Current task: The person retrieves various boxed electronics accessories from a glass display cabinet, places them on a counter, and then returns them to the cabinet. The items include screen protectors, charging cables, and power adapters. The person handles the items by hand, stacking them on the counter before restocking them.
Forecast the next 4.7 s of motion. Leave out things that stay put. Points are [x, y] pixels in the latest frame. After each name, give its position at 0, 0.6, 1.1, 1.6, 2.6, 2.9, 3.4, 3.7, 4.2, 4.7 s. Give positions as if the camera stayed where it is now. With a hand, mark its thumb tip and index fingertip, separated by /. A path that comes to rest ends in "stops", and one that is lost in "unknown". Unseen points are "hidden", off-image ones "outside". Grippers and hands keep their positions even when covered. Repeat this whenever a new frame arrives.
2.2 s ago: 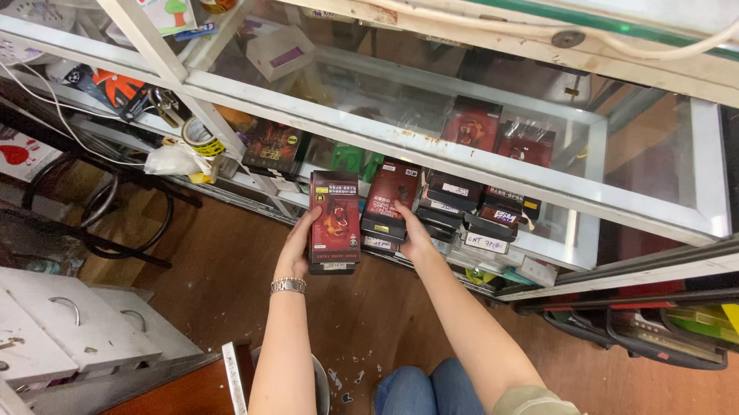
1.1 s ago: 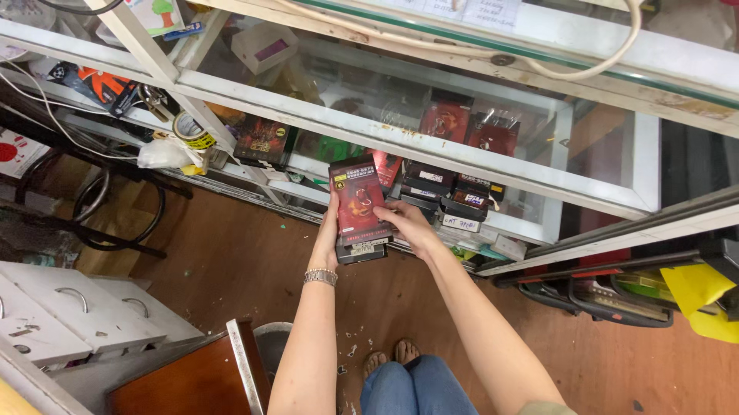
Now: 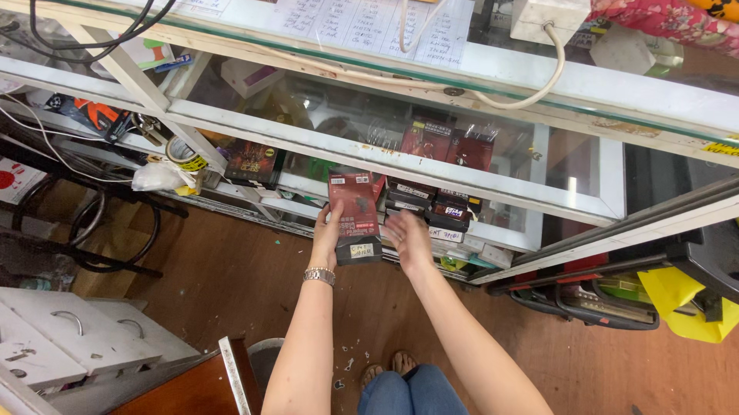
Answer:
red and black glass protector box: [356, 216] [363, 193] [362, 183] [355, 196] [388, 205] [388, 205] [388, 205] [388, 205] [388, 205] hidden
left hand: [341, 204]/[334, 205] [342, 189]/[340, 180] [337, 186]/[349, 183] [334, 206]/[336, 200] [385, 203]/[386, 190] [394, 230]/[395, 226] [399, 348]/[399, 337] outside outside outside
right hand: [403, 211]/[401, 210] [367, 201]/[376, 196] [365, 201]/[373, 200] [375, 233]/[372, 236] [411, 225]/[436, 209] [419, 234]/[419, 226] [412, 309]/[402, 300] [416, 375]/[401, 361] outside outside

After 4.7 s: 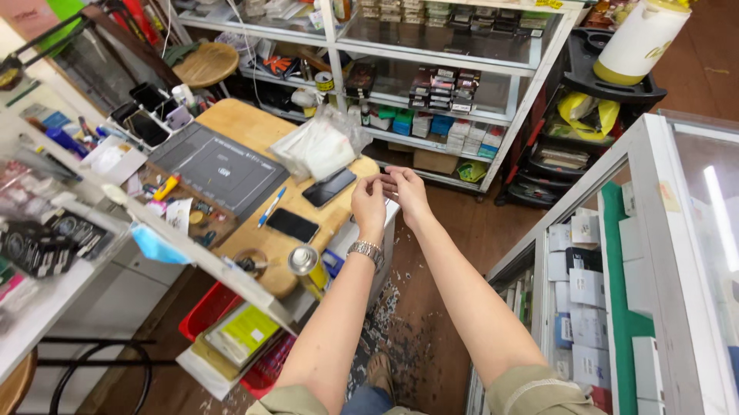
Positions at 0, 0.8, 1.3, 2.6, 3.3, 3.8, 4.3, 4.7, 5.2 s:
left hand: [377, 181]/[382, 178] [185, 337]/[193, 325] outside outside outside outside outside outside outside
right hand: [395, 172]/[388, 170] [210, 308]/[204, 298] outside outside outside/[7, 244] [1, 247]/[18, 246] outside outside outside

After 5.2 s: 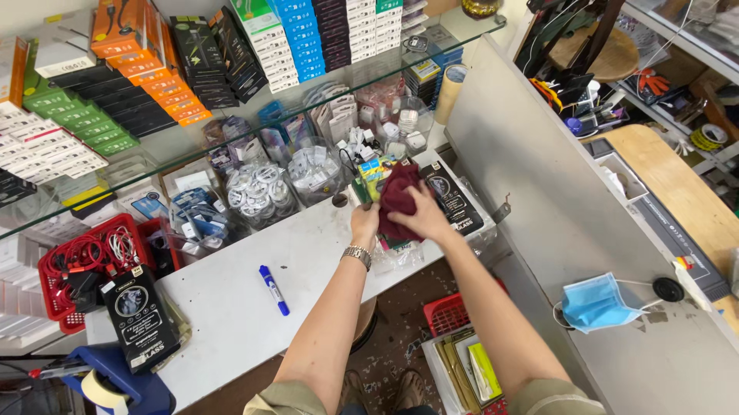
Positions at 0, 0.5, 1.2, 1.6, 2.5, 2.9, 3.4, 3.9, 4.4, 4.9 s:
yellow, blue and black accessory box: [379, 184] [383, 229] [265, 252] [304, 294] [264, 235] [291, 257] [288, 274] stops
green and orange charger box: [388, 222] [388, 222] [388, 222] [388, 222] [388, 222] [388, 222] [392, 207] [355, 189] [285, 236] [297, 248]
maroon cloth: [400, 203] [362, 178] [329, 233] [301, 217] [341, 248] [339, 259] [347, 261] [347, 261] [347, 259] [276, 216]
left hand: [376, 202]/[374, 205] [360, 199]/[364, 197] [271, 245]/[266, 251] [310, 272]/[304, 256] [263, 234]/[269, 234] [292, 257]/[288, 256] [363, 219]/[362, 216] [344, 192]/[346, 192] [270, 237]/[278, 236] [290, 232]/[293, 230]
right hand: [391, 215]/[404, 187] [368, 206]/[376, 178] [319, 235]/[323, 226] [301, 221]/[308, 196] [326, 262]/[336, 238] [344, 278]/[344, 260] [423, 202]/[425, 200] [384, 187]/[382, 187] [354, 276]/[357, 252] [296, 244]/[302, 222]

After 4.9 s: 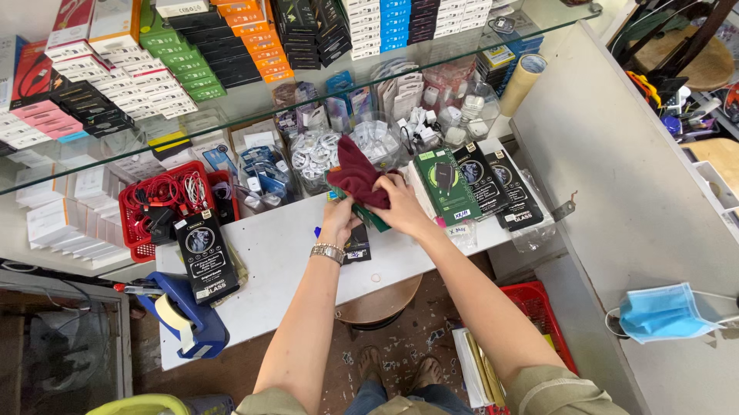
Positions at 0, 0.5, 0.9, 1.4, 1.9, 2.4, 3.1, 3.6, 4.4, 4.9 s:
yellow, blue and black accessory box: [354, 240] [354, 240] [354, 240] [354, 240] [354, 240] [346, 225] [351, 211] [312, 195] [351, 204] [350, 209]
green and orange charger box: [367, 211] [379, 206] [349, 185] [351, 187] [334, 190] [373, 216] [383, 223] [352, 220] [370, 215] [370, 215]
maroon cloth: [358, 175] [407, 177] [391, 193] [393, 188] [410, 219] [411, 225] stops
left hand: [356, 196]/[358, 195] [360, 202]/[365, 201] [332, 189]/[338, 186] [343, 188]/[347, 184] [327, 193]/[329, 194] [337, 209]/[332, 217] [357, 223]/[341, 222] [304, 204]/[299, 201] [356, 204]/[336, 192] [442, 194]/[440, 200]
right hand: [368, 206]/[377, 187] [399, 167]/[405, 162] [402, 180]/[399, 168] [390, 184]/[403, 162] [401, 205]/[414, 190] [393, 216]/[389, 219] [398, 227]/[395, 226] [369, 222]/[373, 215] [383, 203]/[389, 194] [474, 193]/[471, 194]

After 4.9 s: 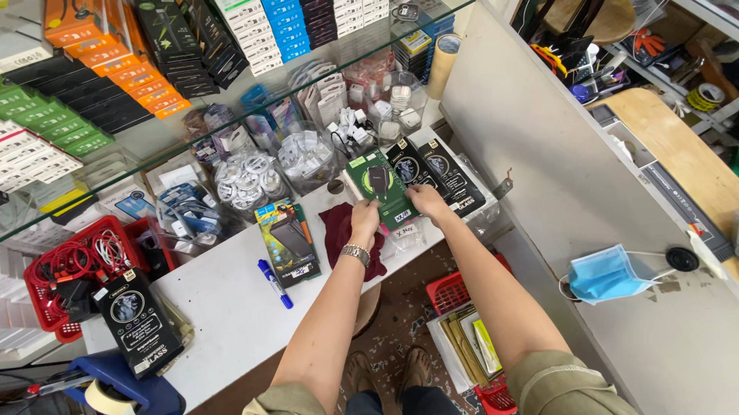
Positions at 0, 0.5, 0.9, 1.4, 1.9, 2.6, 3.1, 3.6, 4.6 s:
green and orange charger box: [306, 242] [306, 242] [306, 242] hidden hidden hidden hidden [415, 344] outside
green charger box stacked on a pink box: [382, 190] [378, 184] [376, 191] [325, 187] [284, 235] [282, 234] [295, 224] [397, 273] outside
left hand: [376, 200]/[377, 205] [367, 194]/[357, 187] [368, 200]/[372, 200] [313, 207]/[318, 205] [267, 248]/[276, 248] [249, 228]/[280, 231] [259, 217]/[296, 231] [358, 266]/[384, 274] outside
right hand: [408, 192]/[406, 192] [401, 174]/[399, 174] [396, 190]/[400, 190] [348, 195]/[353, 194] [300, 238]/[312, 235] [294, 225]/[293, 228] [309, 219]/[297, 232] [422, 282]/[402, 284] outside

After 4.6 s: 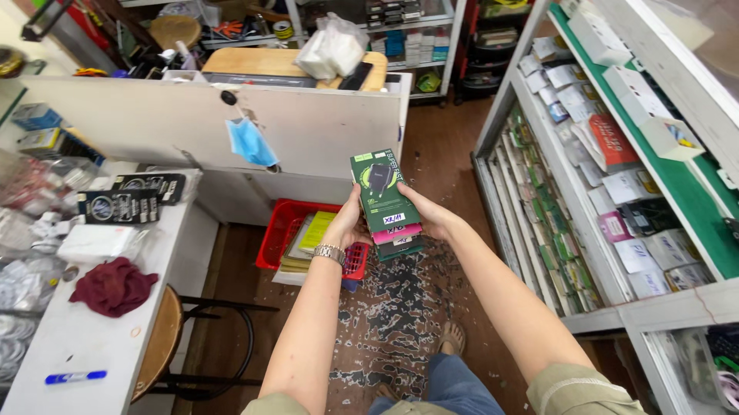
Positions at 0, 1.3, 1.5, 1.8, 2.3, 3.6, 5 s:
green and orange charger box: [400, 247] [459, 79] [451, 55] [445, 31] [434, 22] [415, 11] hidden
green charger box stacked on a pink box: [383, 193] [454, 38] [448, 17] outside outside outside outside
left hand: [355, 182]/[378, 202] [438, 30]/[449, 49] [433, 7]/[441, 28] outside/[436, 7] outside/[427, 3] outside/[408, 11] outside
right hand: [400, 184]/[386, 203] [470, 22]/[455, 44] outside/[451, 22] outside/[446, 2] outside outside outside

